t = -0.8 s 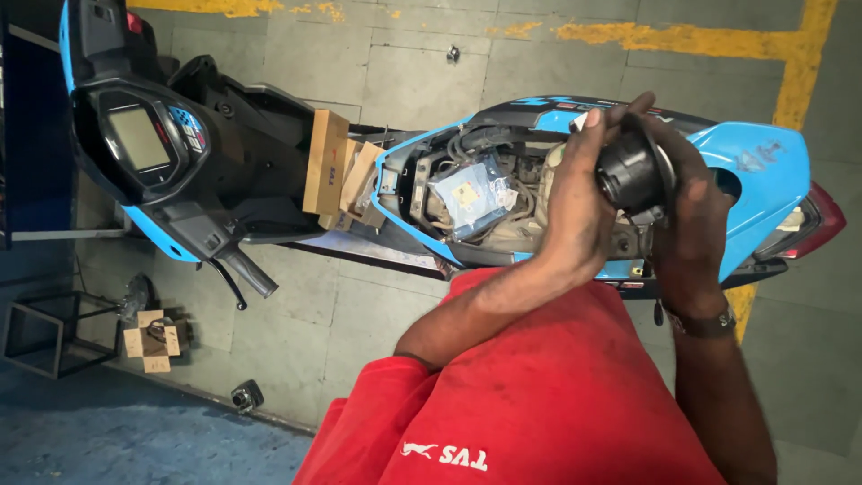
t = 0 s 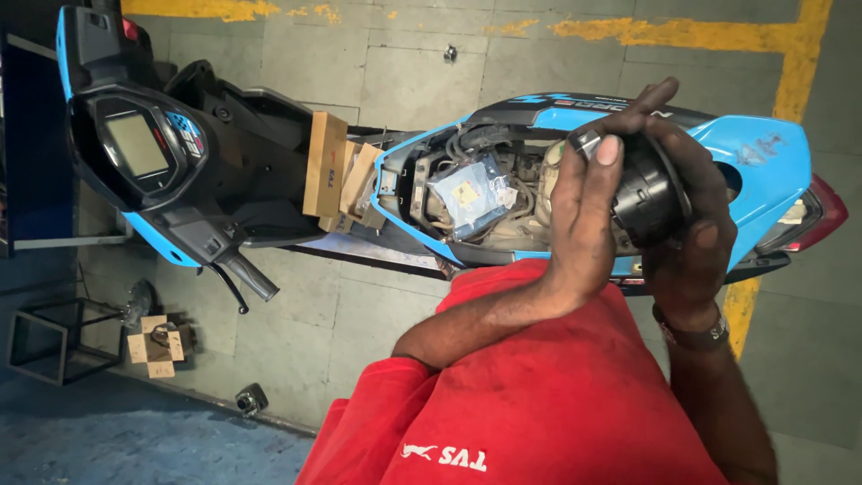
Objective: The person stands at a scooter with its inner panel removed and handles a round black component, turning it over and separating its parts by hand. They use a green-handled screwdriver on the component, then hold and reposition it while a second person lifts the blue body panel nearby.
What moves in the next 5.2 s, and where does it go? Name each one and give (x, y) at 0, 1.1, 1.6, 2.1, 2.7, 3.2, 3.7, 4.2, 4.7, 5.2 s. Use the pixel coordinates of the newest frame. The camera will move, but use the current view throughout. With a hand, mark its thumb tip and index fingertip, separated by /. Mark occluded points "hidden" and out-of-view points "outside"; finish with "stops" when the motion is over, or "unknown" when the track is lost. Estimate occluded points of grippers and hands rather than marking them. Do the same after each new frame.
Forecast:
round black cylindrical component: (642, 190) (635, 199) (634, 200) (621, 194) (640, 193) (633, 200) (640, 205) (638, 210) (640, 206) (591, 166)
black ring-shaped cover: (676, 182) (668, 194) (666, 196) (647, 188) (670, 182) hidden hidden hidden hidden (769, 188)
left hand: (610, 146)/(640, 142) (601, 154)/(636, 146) (601, 152)/(638, 150) (585, 122)/(639, 119) (601, 142)/(636, 124) (605, 153)/(648, 119) (614, 162)/(655, 127) (604, 196)/(633, 163) (613, 176)/(640, 156) (544, 119)/(585, 108)
right hand: (721, 235)/(667, 146) (711, 245)/(661, 161) (709, 242)/(660, 156) (703, 197)/(646, 141) (709, 202)/(656, 136) (673, 231)/(647, 161) (683, 233)/(653, 167) (669, 251)/(659, 171) (660, 242)/(660, 163) (822, 235)/(795, 140)

